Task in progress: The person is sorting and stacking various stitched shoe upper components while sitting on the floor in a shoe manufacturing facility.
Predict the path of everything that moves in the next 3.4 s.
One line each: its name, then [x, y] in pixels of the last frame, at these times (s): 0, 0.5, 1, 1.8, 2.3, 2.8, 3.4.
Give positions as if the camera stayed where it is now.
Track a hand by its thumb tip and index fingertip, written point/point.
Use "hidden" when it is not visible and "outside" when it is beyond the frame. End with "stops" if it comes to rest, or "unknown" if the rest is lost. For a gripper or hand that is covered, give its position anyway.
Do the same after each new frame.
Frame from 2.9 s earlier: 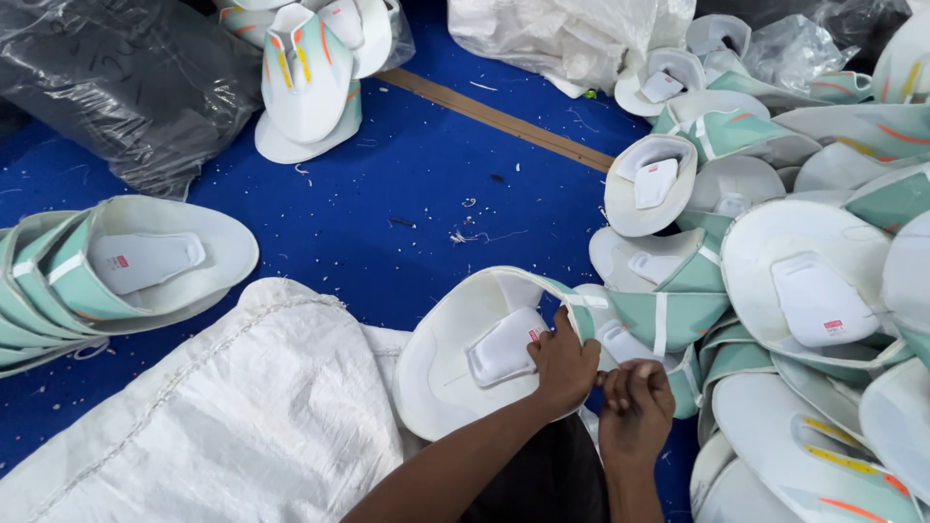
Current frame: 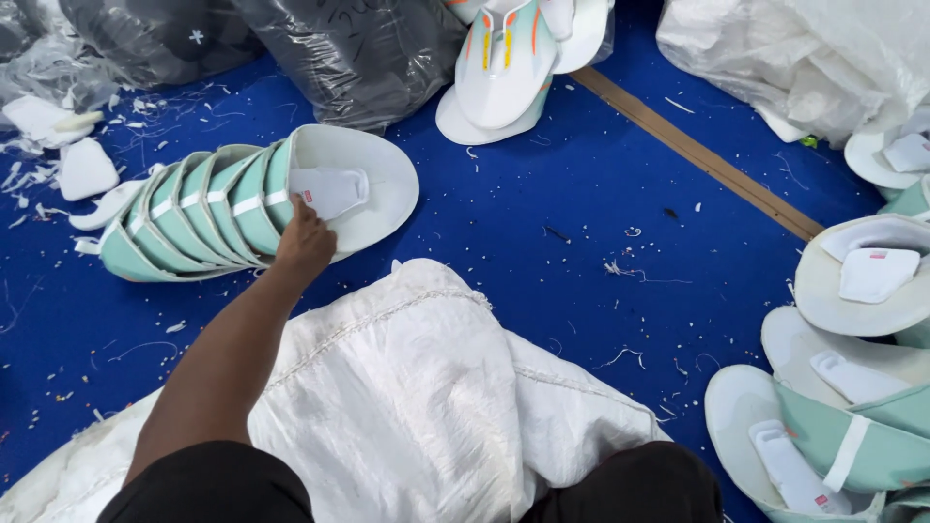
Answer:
mint and white shoe upper: [346, 189] [345, 186] [448, 152] [704, 383] [775, 422] [849, 499] outside
left hand: [317, 249]/[313, 244] [335, 247]/[331, 244] [407, 224]/[414, 216] [565, 364]/[578, 342] [675, 472]/[693, 465] outside outside

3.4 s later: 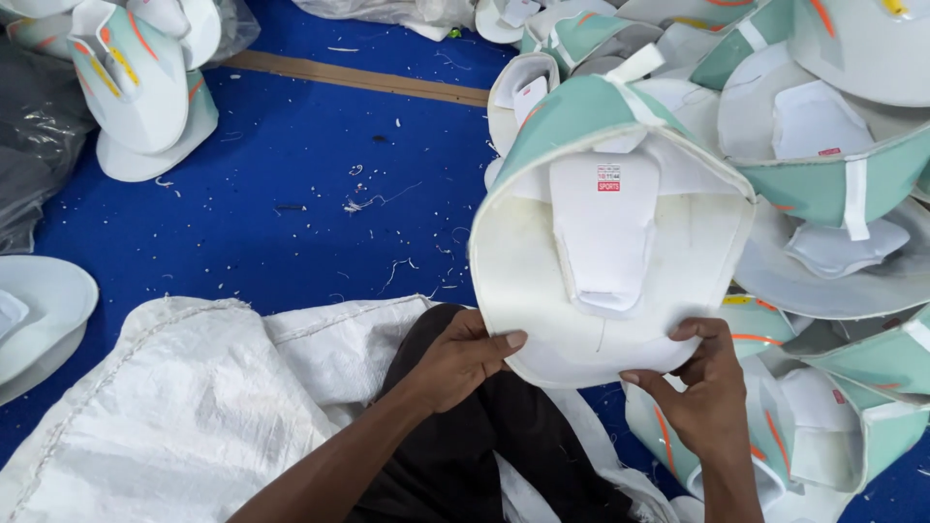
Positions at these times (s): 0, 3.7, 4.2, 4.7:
heap of mint and white shoe uppers: [806, 240] [806, 240] [741, 70] [727, 116]
left hand: [516, 337]/[537, 324] [533, 341]/[520, 265] [545, 309]/[529, 230] [420, 201]/[455, 208]

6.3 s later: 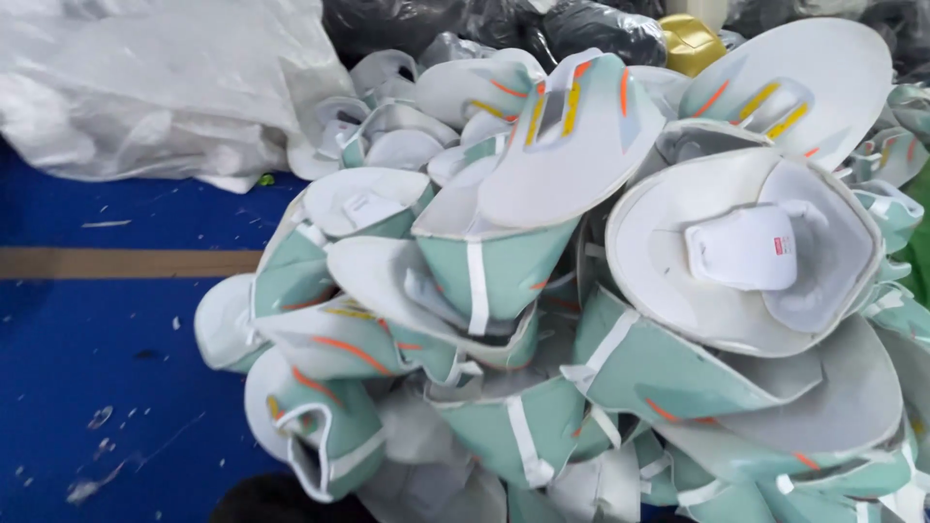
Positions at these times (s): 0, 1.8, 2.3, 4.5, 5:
heap of mint and white shoe uppers: [581, 291] [519, 265] [518, 273] [514, 289] [514, 289]

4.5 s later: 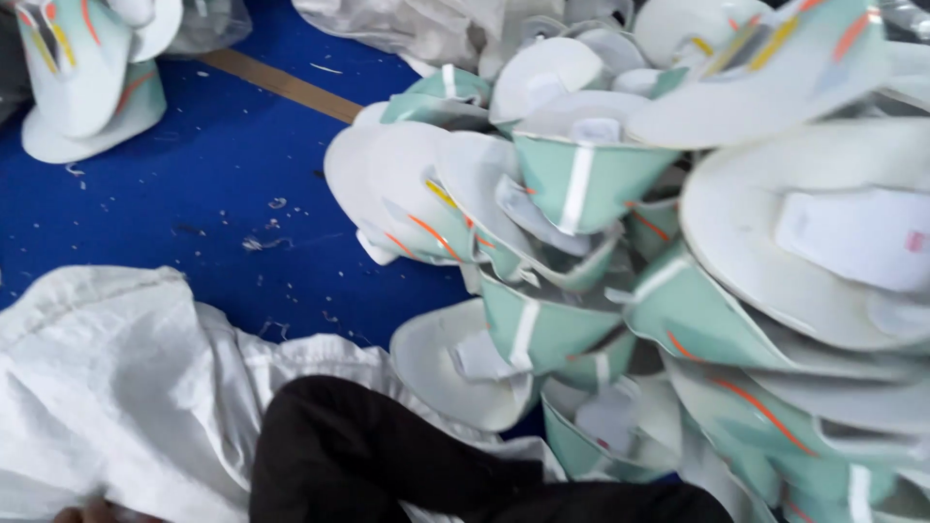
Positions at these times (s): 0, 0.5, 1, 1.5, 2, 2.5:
heap of mint and white shoe uppers: [668, 254] [668, 254] [668, 254] [691, 215] [663, 209] [664, 244]

